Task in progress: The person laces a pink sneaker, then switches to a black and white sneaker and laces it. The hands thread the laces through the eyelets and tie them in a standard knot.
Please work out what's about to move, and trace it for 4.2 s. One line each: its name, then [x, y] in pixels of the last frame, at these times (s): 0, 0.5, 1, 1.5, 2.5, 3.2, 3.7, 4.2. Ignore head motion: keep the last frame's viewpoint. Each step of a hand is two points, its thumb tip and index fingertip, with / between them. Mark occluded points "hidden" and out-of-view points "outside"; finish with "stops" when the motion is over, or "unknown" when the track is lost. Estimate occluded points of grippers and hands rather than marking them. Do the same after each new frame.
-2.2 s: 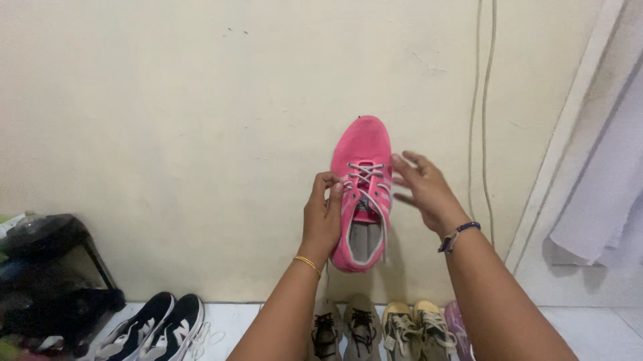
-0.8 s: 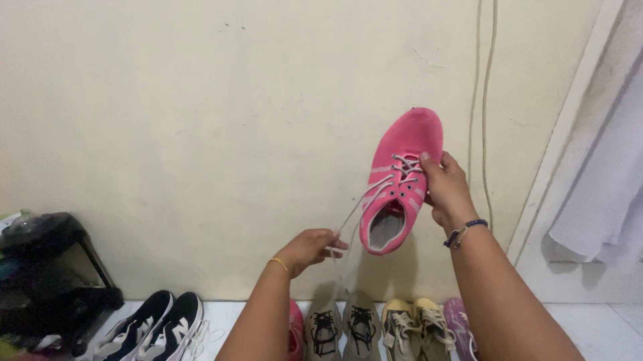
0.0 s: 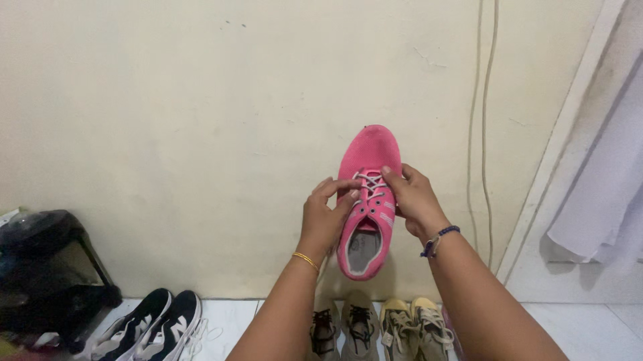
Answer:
pink sneaker: [369, 201] [342, 198] [337, 199] [337, 201] [332, 201] [318, 195] [328, 197] [342, 199]
light gray shoelace of the pink sneaker: [367, 185] [341, 183] [341, 176] [342, 176] [333, 178] [338, 188] [332, 185] [343, 176]
left hand: [358, 192]/[358, 182] [331, 189]/[330, 177] [337, 184]/[338, 173] [339, 180]/[340, 179] [344, 188]/[339, 188] [292, 182]/[280, 168] [303, 180]/[288, 168] [353, 209]/[329, 179]
right hand: [385, 168]/[383, 170] [350, 214]/[352, 169] [360, 181]/[356, 182] [362, 181]/[352, 180] [357, 185]/[347, 184] [442, 146]/[437, 144] [352, 201]/[357, 193] [361, 178]/[364, 180]

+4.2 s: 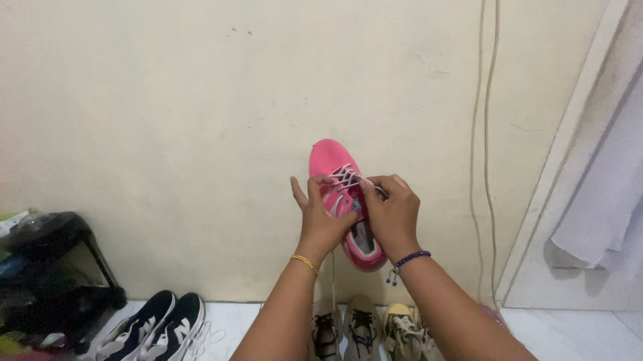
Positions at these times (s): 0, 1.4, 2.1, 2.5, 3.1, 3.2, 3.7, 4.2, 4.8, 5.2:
pink sneaker: [346, 203] [363, 208] [361, 202] [366, 200] [394, 186] [392, 188] [355, 188] [361, 205] [348, 215] [337, 225]
light gray shoelace of the pink sneaker: [347, 179] [356, 181] [363, 181] [367, 184] [375, 190] [389, 183] [351, 180] [346, 204] [323, 207] [343, 198]
left hand: [356, 212]/[333, 182] [349, 191]/[345, 189] [337, 185]/[339, 188] [338, 183]/[341, 186] [294, 203]/[298, 202] [322, 212]/[319, 211] [340, 198]/[329, 181] [335, 215]/[332, 226] [269, 149]/[283, 149] [347, 199]/[347, 194]
right hand: [365, 182]/[367, 183] [354, 191]/[358, 189] [352, 192]/[377, 164] [390, 166]/[372, 164] [426, 155]/[407, 152] [421, 155]/[402, 153] [363, 208]/[369, 157] [384, 177]/[385, 177] [374, 188]/[374, 189] [361, 197]/[358, 197]

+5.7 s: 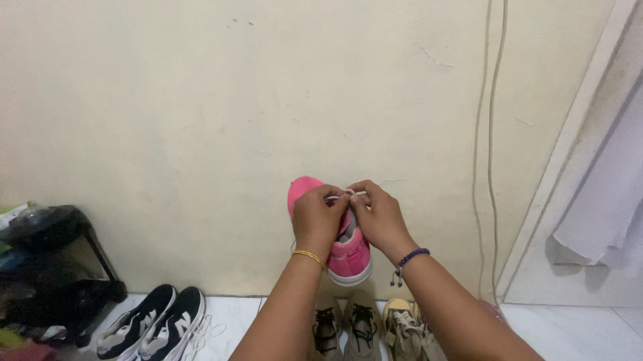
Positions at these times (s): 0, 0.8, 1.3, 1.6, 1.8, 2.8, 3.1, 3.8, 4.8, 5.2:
pink sneaker: [335, 228] [304, 215] [275, 226] [301, 246] [315, 265] [252, 352] stops
light gray shoelace of the pink sneaker: [348, 193] [321, 197] [276, 211] [304, 228] [320, 250] [252, 344] stops
black and white sneaker: [177, 323] [177, 323] [177, 323] [177, 323] [177, 323] [177, 323] [292, 246] [302, 298] [355, 303] [365, 292]
flat white shoelace: [207, 334] [207, 334] [207, 334] [207, 334] [207, 334] [207, 334] [207, 334] [336, 290] [387, 305] [386, 244]
left hand: [346, 195]/[343, 195] [315, 221]/[268, 187] [290, 227]/[259, 196] [302, 246]/[277, 233] [309, 277]/[303, 282] [286, 294]/[287, 283] [274, 287]/[268, 259] [284, 298]/[283, 290] [339, 248]/[348, 195] [341, 269]/[353, 234]
right hand: [353, 195]/[352, 191] [399, 163]/[399, 164] [309, 237]/[322, 221] [323, 254]/[324, 258] [328, 278]/[329, 282] [334, 292]/[341, 273] [314, 310]/[307, 283] [354, 263]/[348, 263] [350, 204]/[349, 215] [374, 134]/[357, 137]

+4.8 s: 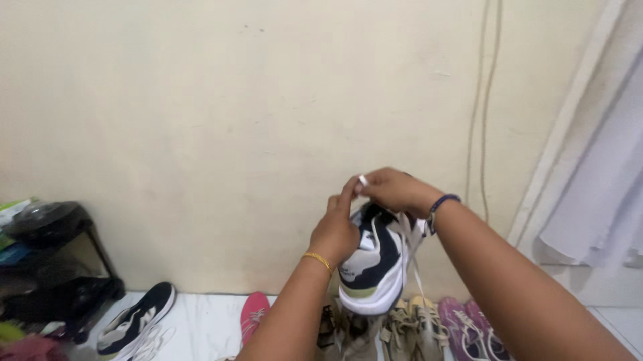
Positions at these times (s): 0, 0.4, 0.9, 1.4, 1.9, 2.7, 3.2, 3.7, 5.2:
black and white sneaker: [376, 256] [380, 255] [379, 239] [381, 237] [377, 229] [378, 234] [374, 228] [369, 225] [350, 231]
flat white shoelace: [410, 251] [406, 199] [401, 217] [396, 216] [397, 212] [396, 203] [391, 216] [391, 205] [423, 293]
left hand: [346, 229]/[355, 176] [346, 250]/[358, 217] [347, 238]/[356, 206] [353, 242]/[357, 210] [342, 241]/[347, 207] [352, 243]/[359, 217] [353, 240]/[356, 210] [345, 238]/[346, 207] [328, 248]/[342, 219]
right hand: [357, 185]/[355, 197] [385, 113]/[366, 117] [419, 206]/[420, 233] [391, 216]/[391, 215] [396, 209]/[392, 206] [384, 208]/[383, 196] [379, 205]/[377, 199] [389, 197]/[387, 190] [407, 315]/[406, 316]

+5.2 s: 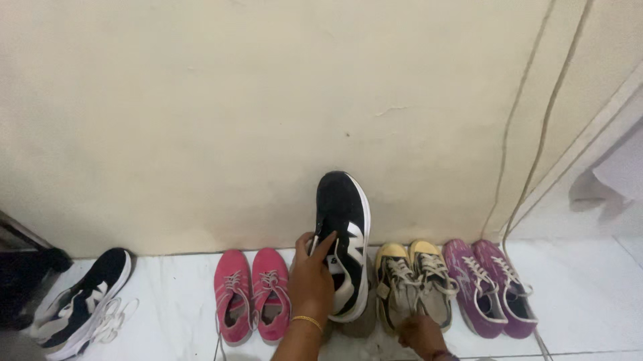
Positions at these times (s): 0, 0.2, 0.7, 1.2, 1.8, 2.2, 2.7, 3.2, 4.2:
black and white sneaker: [342, 246] [340, 246] [349, 198] [357, 183] [349, 202] [345, 233] [342, 233] [341, 232] [359, 244]
flat white shoelace: [415, 306] [395, 258] [383, 236] [385, 248] [366, 297] [382, 305] [371, 289] [371, 297] [323, 212]
left hand: [320, 262]/[333, 233] [315, 269]/[334, 232] [322, 236]/[346, 193] [331, 223]/[352, 190] [344, 240]/[343, 202] [335, 222]/[336, 198] [324, 231]/[340, 207] [329, 233]/[348, 206] [335, 226]/[320, 200]
right hand: [401, 329]/[399, 329] [399, 253]/[395, 254] [370, 183]/[378, 168] [374, 176]/[378, 158] [367, 188]/[373, 172] [356, 202]/[359, 183] [352, 204]/[357, 191] [348, 210]/[355, 185] [333, 212]/[334, 204]

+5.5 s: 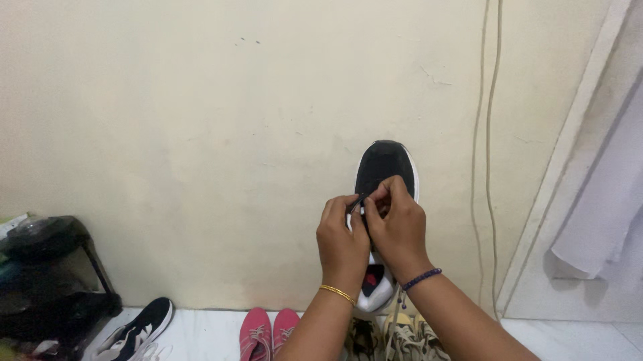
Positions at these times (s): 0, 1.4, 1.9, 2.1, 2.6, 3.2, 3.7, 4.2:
black and white sneaker: [382, 226] [385, 236] [406, 226] [391, 227] [408, 203] [385, 151] [393, 121] [394, 114]
flat white shoelace: [357, 209] [373, 218] [368, 208] [381, 204] [373, 185] [367, 140] [362, 113] [360, 107]
left hand: [354, 210]/[356, 200] [357, 204]/[355, 204] [204, 205]/[191, 194] [333, 198]/[328, 186] [268, 192]/[265, 196] [358, 146]/[354, 144] [354, 113]/[351, 117] [344, 118]/[338, 122]
right hand: [368, 198]/[380, 197] [389, 184]/[395, 169] [410, 180]/[417, 163] [395, 180]/[401, 161] [417, 164]/[429, 142] [391, 115]/[404, 85] [401, 81]/[416, 46] [403, 73]/[419, 36]

